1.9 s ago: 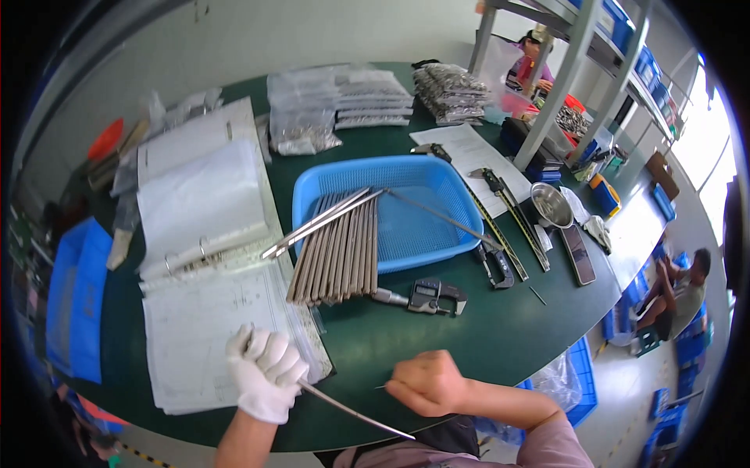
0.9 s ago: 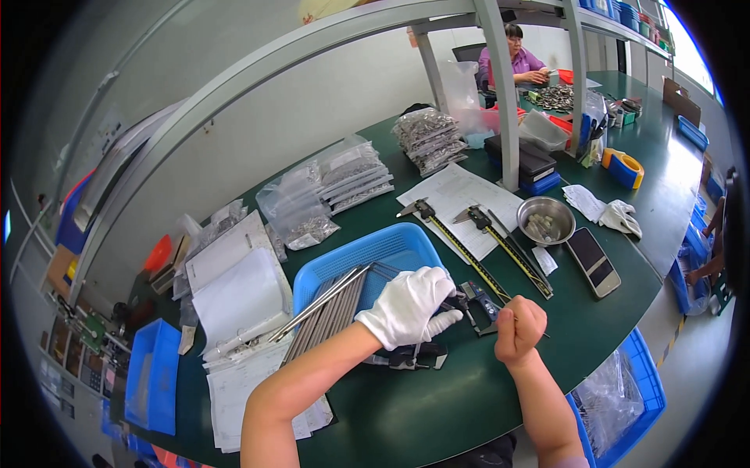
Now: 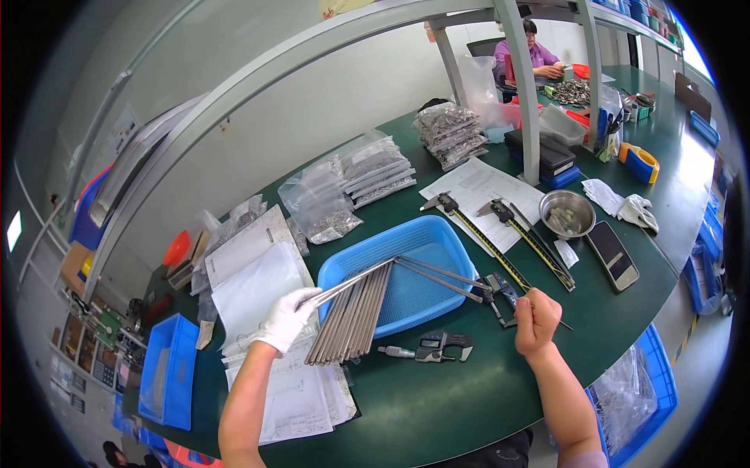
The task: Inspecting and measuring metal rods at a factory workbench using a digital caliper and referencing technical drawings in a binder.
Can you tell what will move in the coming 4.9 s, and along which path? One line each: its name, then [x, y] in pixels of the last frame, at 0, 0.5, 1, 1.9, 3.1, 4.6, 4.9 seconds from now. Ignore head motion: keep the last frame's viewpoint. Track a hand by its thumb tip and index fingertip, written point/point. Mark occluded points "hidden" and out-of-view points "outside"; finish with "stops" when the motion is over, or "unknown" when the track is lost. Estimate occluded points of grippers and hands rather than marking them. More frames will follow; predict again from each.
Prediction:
pair of steel rods: [343, 285] [351, 256] [314, 230] [356, 393] stops
left hand: [317, 305]/[319, 293] [332, 251]/[335, 250] [277, 192]/[292, 199] [313, 356]/[330, 352] [310, 361]/[324, 358] [315, 362]/[330, 356] [321, 365]/[332, 357]
right hand: [519, 298]/[525, 314] [519, 298]/[525, 313] [514, 301]/[519, 314] [443, 388]/[444, 386] [414, 401]/[403, 396] [383, 414]/[374, 412] [388, 412]/[380, 408]

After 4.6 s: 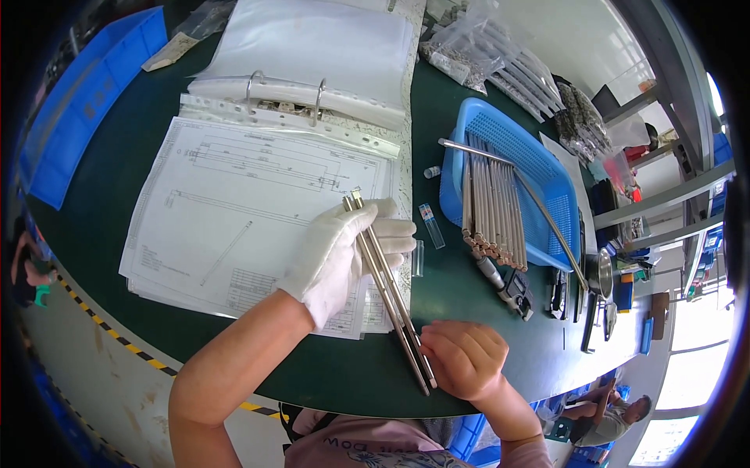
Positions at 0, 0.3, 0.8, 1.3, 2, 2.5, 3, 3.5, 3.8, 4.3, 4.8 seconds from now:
pair of steel rods: [393, 295] [392, 295] [388, 297] [383, 302] [384, 303] [387, 306] [387, 307] stops
thin metal pin gauge: [418, 335] [420, 333] [410, 337] [406, 336] [419, 343] [400, 291] [396, 296] [396, 304] [394, 305] [391, 307] [412, 354]
left hand: [375, 206]/[392, 209] [375, 215]/[390, 212] [366, 207]/[386, 214] [349, 186]/[362, 220] [343, 181]/[362, 220] [354, 187]/[372, 218] [354, 189]/[371, 223] [358, 189]/[374, 226] [354, 190]/[373, 226] [353, 188]/[368, 224] [351, 185]/[367, 224]
right hand: [428, 340]/[432, 336] [431, 338]/[433, 332] [425, 344]/[425, 341] [419, 346]/[419, 343] [427, 343]/[442, 344] [406, 291]/[429, 299] [398, 298]/[423, 308] [399, 304]/[422, 312] [398, 304]/[416, 314] [398, 312]/[421, 318] [419, 354]/[431, 359]

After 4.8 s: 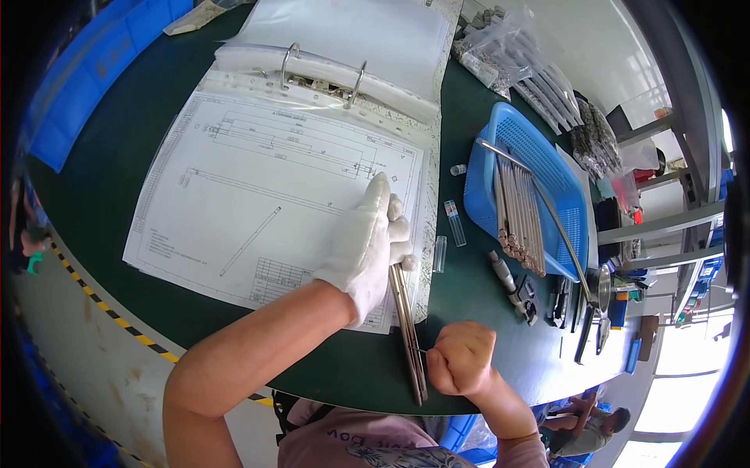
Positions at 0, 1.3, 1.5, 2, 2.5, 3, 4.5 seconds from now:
pair of steel rods: [402, 304] [399, 276] [396, 277] [408, 302] stops
thin metal pin gauge: [423, 350] [417, 335] [416, 333] hidden hidden hidden [433, 345]
left hand: [381, 173]/[394, 214] [359, 148]/[379, 197] [357, 169]/[367, 210] [352, 166]/[346, 230] [351, 170]/[363, 231] stops
right hand: [430, 350]/[441, 357] [407, 365]/[409, 363] [417, 354]/[426, 355] [443, 359]/[459, 363] [449, 346]/[468, 360] [470, 346]/[469, 357] [442, 349]/[447, 344]

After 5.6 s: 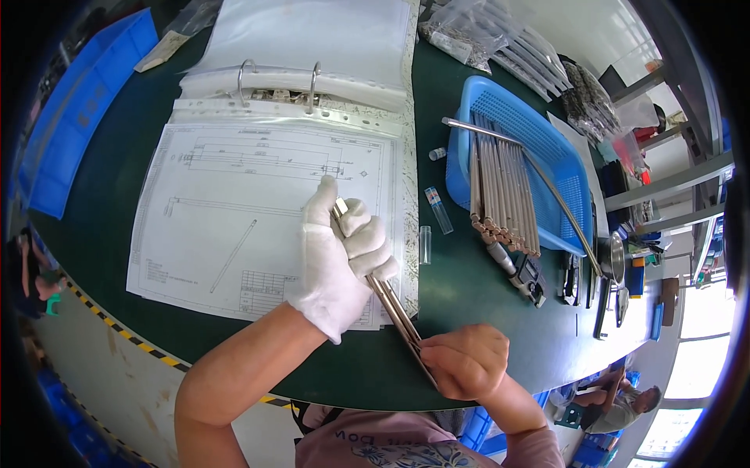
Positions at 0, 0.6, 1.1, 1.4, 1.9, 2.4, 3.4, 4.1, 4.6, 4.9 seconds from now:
pair of steel rods: [389, 298] [388, 299] [390, 299] [391, 300] [394, 301] [387, 293] [605, 229] [563, 217] stops
single steel rod: [484, 131] [484, 131] [484, 131] [484, 131] [484, 131] [484, 131] [484, 131] [484, 131] [511, 145] hidden
thin metal pin gauge: [417, 345] [403, 296] [396, 295] [396, 296] [394, 298] hidden hidden hidden hidden hidden
left hand: [327, 174]/[338, 233] [329, 177]/[343, 232] [336, 177]/[344, 235] [334, 176]/[343, 235] [337, 178]/[349, 234] [328, 177]/[342, 230] [658, 226]/[618, 217] [520, 135]/[520, 117] [464, 151]/[473, 145] [484, 251]/[498, 244]
right hand: [431, 351]/[430, 348] [426, 301]/[426, 297] [413, 300]/[411, 297] [410, 306]/[407, 303] [411, 305]/[409, 298] [401, 308]/[396, 300] [478, 314]/[484, 308] [478, 323]/[482, 317] [477, 318]/[481, 315] [480, 324]/[485, 318]

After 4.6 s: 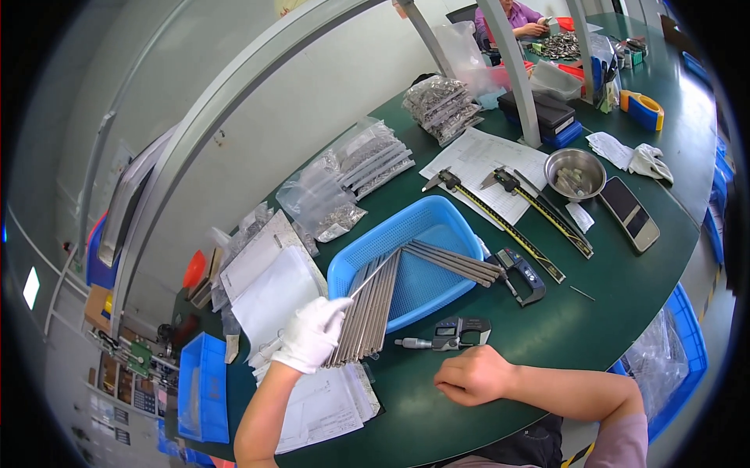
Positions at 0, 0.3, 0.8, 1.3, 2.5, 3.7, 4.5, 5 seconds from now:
bunch of steel rods: hidden [384, 297] [381, 292] [373, 237] [344, 381] [385, 395] [374, 402] [374, 401]
left hand: [343, 319]/[348, 309] [387, 357]/[392, 347] [370, 326]/[378, 320] [371, 219]/[374, 217] [323, 355]/[347, 359] [342, 372]/[353, 351] [342, 387]/[349, 352] [342, 379]/[348, 351]
right hand: [444, 386]/[442, 383] [444, 390]/[443, 384] [442, 393]/[442, 387] [442, 391]/[441, 384] [457, 372]/[454, 370] [407, 406]/[398, 404] [426, 402]/[423, 402] [412, 420]/[413, 416]

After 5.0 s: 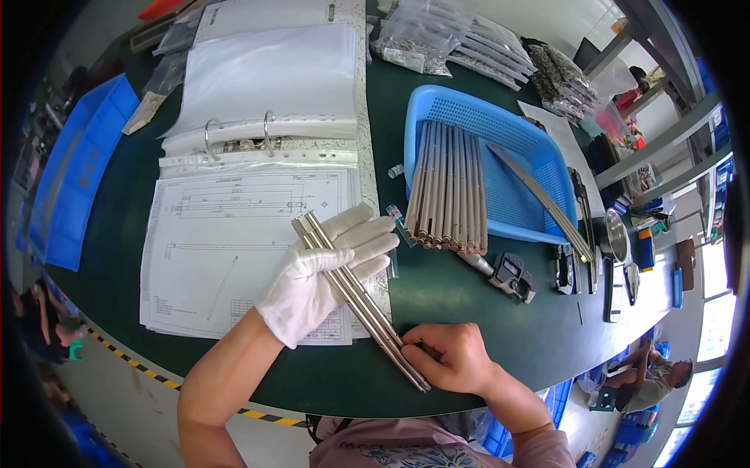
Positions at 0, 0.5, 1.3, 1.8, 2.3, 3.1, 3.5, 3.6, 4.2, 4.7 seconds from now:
bunch of steel rods: [360, 302] [362, 305] [363, 304] [362, 304] [363, 302] [372, 300] [372, 300] [374, 299] stops
thin metal pin gauge: hidden hidden [406, 340] [401, 339] [401, 341] [399, 344] [393, 332] [391, 328] [380, 307] hidden
left hand: [353, 254]/[371, 212] [351, 255]/[369, 215] [354, 253]/[372, 220] [355, 251]/[367, 220] [361, 251]/[373, 219] [364, 240]/[381, 215] stops
right hand: [409, 352]/[406, 345] [433, 324]/[428, 318] [418, 342]/[420, 336] [418, 343]/[412, 340] [411, 349]/[408, 346] [416, 348]/[413, 347] [411, 351]/[408, 350] [413, 352]/[410, 349] [398, 304]/[394, 303] [398, 341]/[397, 335]

